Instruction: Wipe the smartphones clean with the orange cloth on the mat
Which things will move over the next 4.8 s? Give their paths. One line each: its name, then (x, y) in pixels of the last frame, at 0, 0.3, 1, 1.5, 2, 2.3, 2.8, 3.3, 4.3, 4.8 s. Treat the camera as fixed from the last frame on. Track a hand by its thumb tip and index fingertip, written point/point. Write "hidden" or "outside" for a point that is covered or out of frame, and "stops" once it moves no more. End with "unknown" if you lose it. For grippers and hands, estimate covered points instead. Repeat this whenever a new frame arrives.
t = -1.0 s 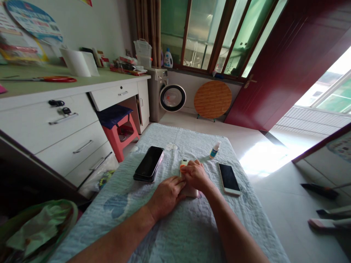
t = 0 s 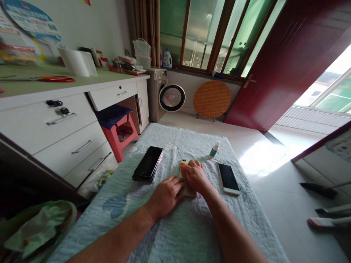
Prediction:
orange cloth: (183, 166) (186, 162) (190, 164) (183, 170) (191, 165) (194, 164) (184, 167) (192, 163) (190, 170) (188, 177)
right hand: (185, 170)/(180, 170) (186, 166)/(184, 168) (190, 167)/(189, 171) (185, 174)/(182, 178) (191, 168)/(189, 170) (193, 167)/(192, 170) (185, 170)/(183, 172) (193, 167)/(191, 169) (189, 171)/(189, 175) (188, 182)/(188, 187)

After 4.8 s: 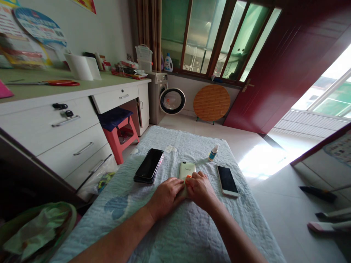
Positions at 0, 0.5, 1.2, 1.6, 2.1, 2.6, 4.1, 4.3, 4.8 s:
orange cloth: (188, 179) (193, 173) (188, 172) (196, 169) (190, 185) (193, 177) (197, 181) stops
right hand: (188, 184)/(187, 189) (192, 177)/(190, 180) (188, 176)/(185, 177) (195, 172)/(194, 174) (191, 185)/(188, 190) (193, 180)/(191, 184) (198, 181)/(197, 186) (199, 184)/(197, 188) (199, 181)/(196, 185)

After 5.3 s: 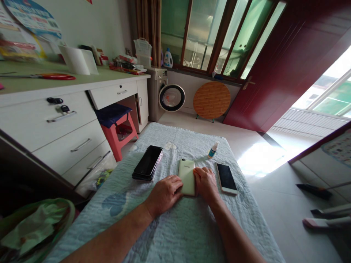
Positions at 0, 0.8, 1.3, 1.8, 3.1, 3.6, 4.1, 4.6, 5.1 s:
orange cloth: (195, 172) (191, 172) (188, 172) (183, 174) (186, 158) (191, 159) (177, 164) (178, 183) (180, 161)
left hand: (181, 194)/(184, 189) (182, 194)/(183, 190) (183, 192)/(184, 189) (183, 193)/(183, 191) (183, 193)/(182, 195) (183, 193)/(181, 195) (181, 193)/(181, 190) (181, 189)/(179, 164) (182, 191)/(178, 165)
right hand: (196, 172)/(193, 175) (196, 191)/(196, 199) (188, 175)/(186, 178) (184, 177)/(181, 180) (187, 158)/(187, 160) (191, 159)/(190, 161) (179, 167)/(175, 166) (178, 190)/(174, 191) (180, 165)/(177, 165)

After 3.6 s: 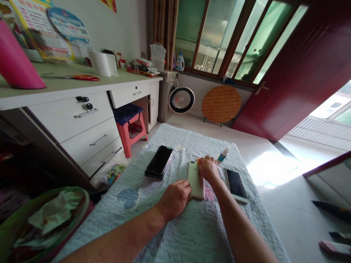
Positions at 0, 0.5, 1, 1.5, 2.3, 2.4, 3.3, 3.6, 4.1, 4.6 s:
orange cloth: (200, 162) (186, 166) (187, 184) (189, 163) (192, 183) (195, 180) (190, 184) (191, 196) (197, 198) hidden
left hand: (191, 195)/(190, 198) (190, 195)/(190, 192) (190, 191)/(189, 166) (191, 193)/(189, 167) (189, 194)/(194, 173) (190, 194)/(195, 173) (188, 197)/(194, 172) (186, 197)/(196, 180) (187, 188)/(196, 188) (190, 189)/(197, 186)
right hand: (200, 162)/(198, 164) (188, 169)/(184, 167) (186, 191)/(183, 193) (190, 167)/(186, 167) (192, 185)/(188, 187) (196, 181)/(192, 182) (191, 187)/(185, 187) (196, 197)/(189, 201) (201, 201)/(196, 202) (188, 195)/(186, 195)

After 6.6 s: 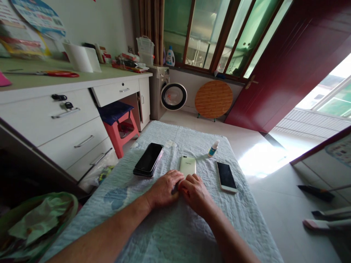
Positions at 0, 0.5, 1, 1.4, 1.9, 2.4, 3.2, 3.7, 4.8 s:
orange cloth: (180, 187) (196, 188) (193, 173) (197, 164) (196, 186) (189, 168) (191, 176) (197, 167) (200, 192)
left hand: (180, 192)/(188, 182) (182, 189)/(187, 180) (182, 188)/(187, 180) (182, 188)/(187, 181) (181, 189)/(186, 181) (185, 188)/(188, 181) (184, 189)/(187, 180) (182, 187)/(185, 168) (179, 180)/(183, 174)
right hand: (182, 189)/(180, 191) (198, 188)/(197, 193) (192, 176)/(190, 177) (198, 164)/(196, 168) (197, 185)/(196, 192) (188, 169)/(187, 172) (191, 179)/(189, 182) (195, 172)/(192, 171) (205, 190)/(200, 194)

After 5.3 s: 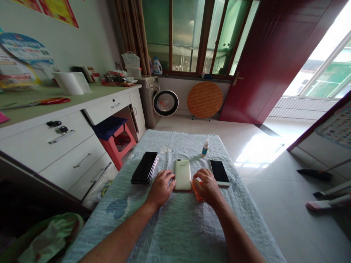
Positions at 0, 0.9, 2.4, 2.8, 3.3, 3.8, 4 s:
left hand: (175, 180)/(176, 177) (175, 179)/(176, 173) (188, 187)/(189, 179) (186, 187)/(190, 180) (183, 186)/(181, 175) (184, 190)/(183, 173) (183, 192)/(184, 170)
right hand: (194, 179)/(192, 181) (189, 183)/(187, 182) (187, 180)/(187, 171) (189, 177)/(186, 171) (196, 182)/(192, 183) (189, 180)/(192, 171) (183, 182)/(192, 168)

